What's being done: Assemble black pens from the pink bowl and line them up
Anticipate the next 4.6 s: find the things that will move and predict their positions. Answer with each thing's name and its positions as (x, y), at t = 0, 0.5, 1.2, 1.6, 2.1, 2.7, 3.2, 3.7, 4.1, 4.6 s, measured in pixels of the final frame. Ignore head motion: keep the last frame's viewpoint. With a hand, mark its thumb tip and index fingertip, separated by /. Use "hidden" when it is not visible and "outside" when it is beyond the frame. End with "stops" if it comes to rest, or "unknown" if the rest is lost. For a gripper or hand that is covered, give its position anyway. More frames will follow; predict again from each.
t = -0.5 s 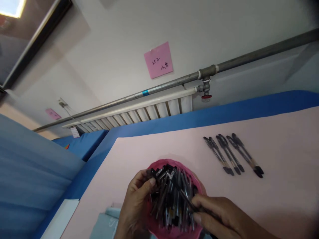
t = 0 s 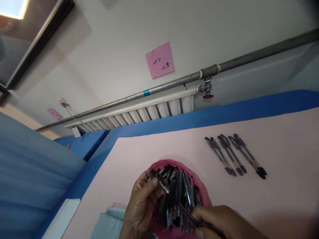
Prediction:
black pen with clear barrel: (186, 200) (183, 201) (235, 155) hidden hidden hidden hidden hidden hidden hidden
left hand: (159, 177)/(158, 175) (174, 186)/(171, 181) (162, 178)/(162, 174) (138, 169)/(138, 170) (155, 183)/(159, 180) (157, 188)/(162, 183) (159, 185)/(159, 182) (160, 200)/(161, 197) (161, 207)/(163, 208) unknown

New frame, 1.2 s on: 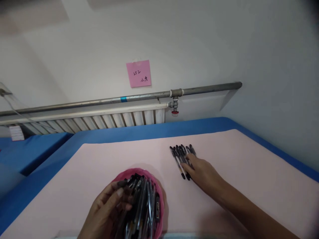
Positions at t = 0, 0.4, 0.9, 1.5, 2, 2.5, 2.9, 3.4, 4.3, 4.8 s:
black pen with clear barrel: hidden hidden hidden hidden hidden hidden hidden hidden (146, 161) (139, 168)
thin black ink refill: hidden hidden hidden hidden (120, 180) hidden hidden hidden (132, 154) (127, 165)
left hand: (125, 188)/(125, 183) (99, 181)/(100, 181) (118, 194)/(123, 190) (119, 200)/(125, 193) (121, 196)/(121, 193) (120, 213)/(122, 209) (120, 221)/(122, 221) unknown
right hand: (185, 162)/(186, 165) (170, 184)/(175, 192) (170, 186)/(173, 192) (171, 186)/(174, 193) (171, 185)/(174, 193) (171, 185)/(174, 192) (171, 186)/(174, 193) (170, 184)/(173, 192) (173, 174)/(168, 180) (140, 176)/(137, 175)

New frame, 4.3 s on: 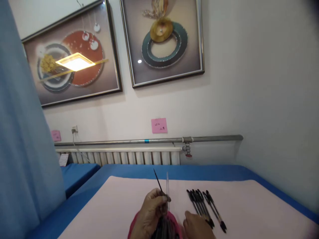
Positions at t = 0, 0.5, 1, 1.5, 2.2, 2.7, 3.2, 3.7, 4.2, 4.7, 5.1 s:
black pen with clear barrel: (167, 189) (162, 195) (157, 208) (157, 211) (156, 213) (156, 214) (155, 215) (154, 216) (154, 215) (156, 211) (160, 206)
thin black ink refill: (159, 182) (154, 192) (136, 189) (136, 189) (136, 189) (137, 189) (138, 189) (138, 189) (137, 190) (145, 186) (157, 181)
left hand: (167, 198)/(164, 197) (161, 208)/(159, 206) (142, 192)/(141, 192) (143, 194)/(141, 194) (144, 194)/(141, 196) (144, 193)/(142, 196) (144, 193)/(142, 197) (143, 193)/(142, 197) (144, 193)/(142, 200) (141, 192)/(144, 195) (136, 193)/(136, 196)
right hand: (191, 216)/(186, 223) (163, 200)/(160, 201) (161, 215)/(158, 218) (161, 217)/(159, 222) (162, 220)/(159, 224) (162, 220)/(158, 225) (161, 221)/(158, 225) (159, 221)/(157, 228) (159, 221)/(157, 226) (159, 218)/(157, 221) (160, 213)/(159, 215)

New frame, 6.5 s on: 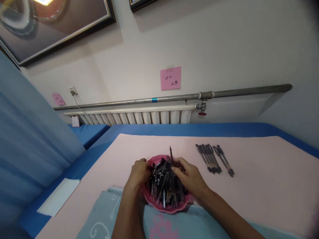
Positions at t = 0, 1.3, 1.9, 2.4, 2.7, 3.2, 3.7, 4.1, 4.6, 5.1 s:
black pen with clear barrel: (172, 161) (185, 155) stops
right hand: (173, 167)/(171, 165) (180, 156)/(180, 157) (177, 157)/(179, 158) (176, 158)/(175, 158) (176, 158)/(176, 158) (176, 157)/(177, 159) (176, 157)/(176, 157) (176, 157)/(176, 157) (178, 157)/(180, 160) (176, 158)/(178, 162)

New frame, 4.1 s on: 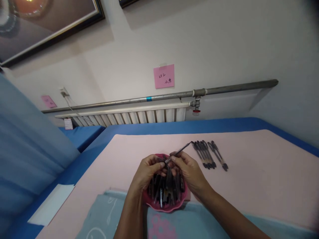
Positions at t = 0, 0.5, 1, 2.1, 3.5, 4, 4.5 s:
black pen with clear barrel: (179, 152) (181, 153) (179, 153) (156, 170) (160, 169) (161, 167) (169, 155)
left hand: (166, 164)/(164, 163) (145, 163)/(147, 162) (154, 174)/(154, 173) (145, 153)/(143, 152) (155, 156)/(153, 156) (160, 160)/(158, 160) (151, 160)/(151, 162)
right hand: (171, 155)/(171, 156) (173, 155)/(175, 158) (171, 156)/(174, 160) (159, 177)/(164, 184) (160, 173)/(161, 176) (161, 172)/(162, 174) (169, 161)/(167, 162)

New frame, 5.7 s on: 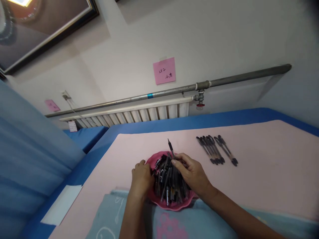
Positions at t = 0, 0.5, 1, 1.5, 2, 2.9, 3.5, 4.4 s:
black pen with clear barrel: (173, 153) (172, 154) (171, 156) (163, 164) (163, 166) (164, 166) (163, 166) (166, 163)
left hand: (150, 174)/(152, 170) (157, 170)/(156, 168) (152, 159)/(153, 158) (150, 157)/(150, 154) (151, 157)/(151, 154) (155, 154)/(150, 153) (155, 153)/(154, 157) (157, 154)/(157, 154)
right hand: (173, 160)/(172, 161) (173, 161)/(172, 161) (171, 162)/(170, 162) (168, 168)/(162, 164) (168, 170)/(163, 168) (168, 169)/(167, 172) (168, 168)/(166, 173) (169, 167)/(167, 171)

